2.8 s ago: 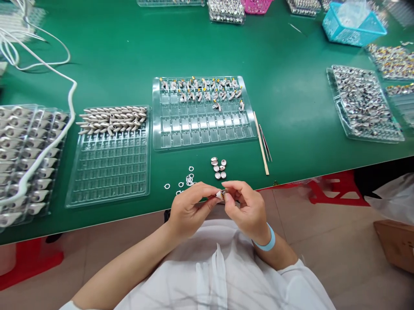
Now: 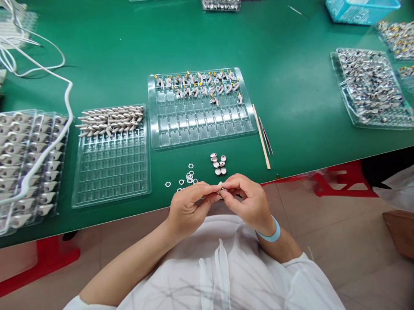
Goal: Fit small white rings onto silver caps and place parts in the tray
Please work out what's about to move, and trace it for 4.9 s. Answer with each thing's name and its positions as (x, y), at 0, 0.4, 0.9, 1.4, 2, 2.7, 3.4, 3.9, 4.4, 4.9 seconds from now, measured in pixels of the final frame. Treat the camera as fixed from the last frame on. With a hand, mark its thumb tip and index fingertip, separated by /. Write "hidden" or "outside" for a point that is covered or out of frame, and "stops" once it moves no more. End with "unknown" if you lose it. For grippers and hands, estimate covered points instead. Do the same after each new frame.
left hand: (218, 197)/(223, 191) (218, 190)/(219, 184) (215, 186)/(217, 182) (215, 187)/(217, 183) (214, 187)/(217, 183) (211, 188)/(215, 186) (215, 182)/(218, 177) (215, 183)/(219, 178) (213, 185)/(217, 183) (215, 184)/(218, 180)

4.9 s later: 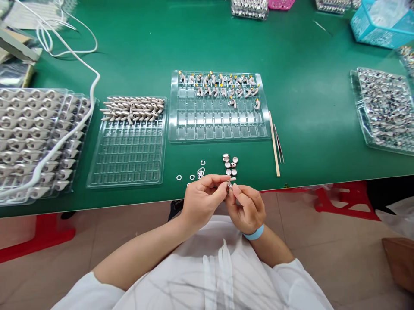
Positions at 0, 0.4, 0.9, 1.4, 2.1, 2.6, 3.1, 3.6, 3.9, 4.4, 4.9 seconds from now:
silver cone-shaped part with cap: (230, 185) (229, 183) (227, 182) (231, 187) (232, 188) (231, 190) (230, 193) stops
left hand: (228, 183)/(231, 180) (228, 181)/(230, 179) (227, 182)/(230, 176) (227, 190)/(231, 184) (224, 192)/(235, 189) (221, 193)/(233, 192) (219, 196)/(231, 195) (217, 196)/(231, 195) (216, 197)/(231, 195) (216, 195)/(228, 195) (216, 197)/(227, 195)

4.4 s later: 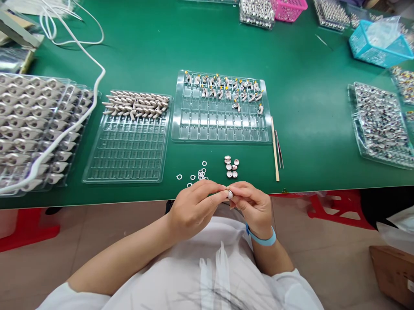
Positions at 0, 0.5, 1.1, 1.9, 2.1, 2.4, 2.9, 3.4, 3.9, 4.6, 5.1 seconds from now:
silver cone-shaped part with cap: (230, 195) (230, 197) (226, 197) (227, 197) (226, 196) (226, 192) stops
left hand: (218, 197)/(231, 197) (217, 198)/(230, 197) (216, 199)/(228, 196) (214, 199)/(227, 197) (216, 198)/(226, 196) (218, 195)/(233, 186) (220, 192)/(228, 187) (220, 193)/(231, 185) (219, 192)/(235, 184) (220, 194)/(234, 185) (219, 194)/(234, 187)
right hand: (234, 198)/(233, 191) (234, 201)/(234, 193) (233, 203)/(232, 195) (232, 202)/(230, 196) (231, 202)/(228, 194) (233, 198)/(228, 192) (231, 196)/(232, 188) (229, 194)/(225, 189) (230, 195)/(226, 191) (230, 196)/(226, 188) (227, 198)/(222, 188)

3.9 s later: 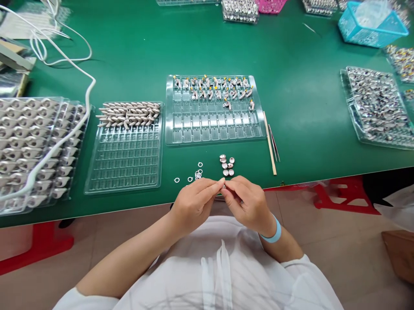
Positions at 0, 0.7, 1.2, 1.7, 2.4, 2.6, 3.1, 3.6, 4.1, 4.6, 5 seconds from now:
left hand: (215, 191)/(228, 182) (217, 193)/(228, 183) (215, 193)/(227, 185) (216, 193)/(228, 185) (216, 194)/(221, 195) (216, 195)/(222, 195) (216, 195)/(226, 190) (217, 195)/(228, 190) (218, 194)/(229, 190) (218, 191)/(229, 188) (224, 190)/(233, 186)
right hand: (226, 193)/(222, 189) (226, 194)/(221, 187) (224, 196)/(218, 186) (224, 194)/(219, 187) (227, 197)/(219, 184) (226, 198)/(220, 184) (225, 199)/(219, 184) (227, 199)/(220, 185) (228, 198)/(222, 185) (227, 195)/(222, 184) (231, 193)/(226, 180)

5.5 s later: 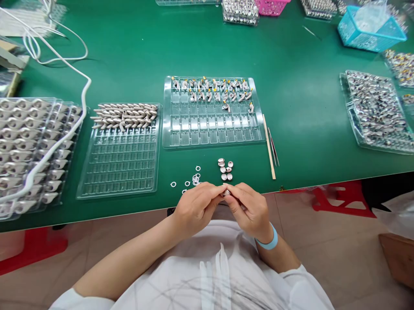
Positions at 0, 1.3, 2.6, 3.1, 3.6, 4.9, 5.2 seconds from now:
silver cone-shaped part with cap: (226, 193) (224, 199) (220, 186) (111, 131) (148, 124) hidden hidden
left hand: (220, 198)/(229, 191) (214, 204)/(226, 201) (212, 191)/(222, 188) (112, 135)/(116, 132) (148, 126)/(149, 128) unknown
right hand: (230, 199)/(224, 186) (227, 205)/(221, 190) (226, 198)/(220, 179) (241, 180)/(237, 168) (241, 183)/(236, 172) (239, 185)/(232, 172) (242, 184)/(236, 171)

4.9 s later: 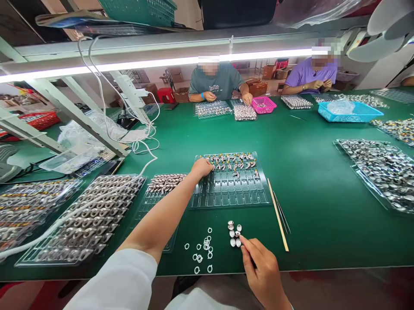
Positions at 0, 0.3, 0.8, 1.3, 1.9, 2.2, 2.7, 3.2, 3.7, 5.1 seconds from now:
silver part with yellow tab: hidden (216, 172) (232, 259) (231, 259) (226, 267) (227, 271) (227, 277) (229, 277) (226, 280) (238, 268)
right hand: (247, 253)/(238, 236) (249, 251)/(242, 236) (236, 265)/(230, 247) (238, 268)/(234, 267) (236, 271)/(233, 274) (237, 274)/(235, 278) (236, 281)/(234, 284) (236, 281)/(235, 284) (233, 282)/(232, 288) (245, 270)/(242, 272)

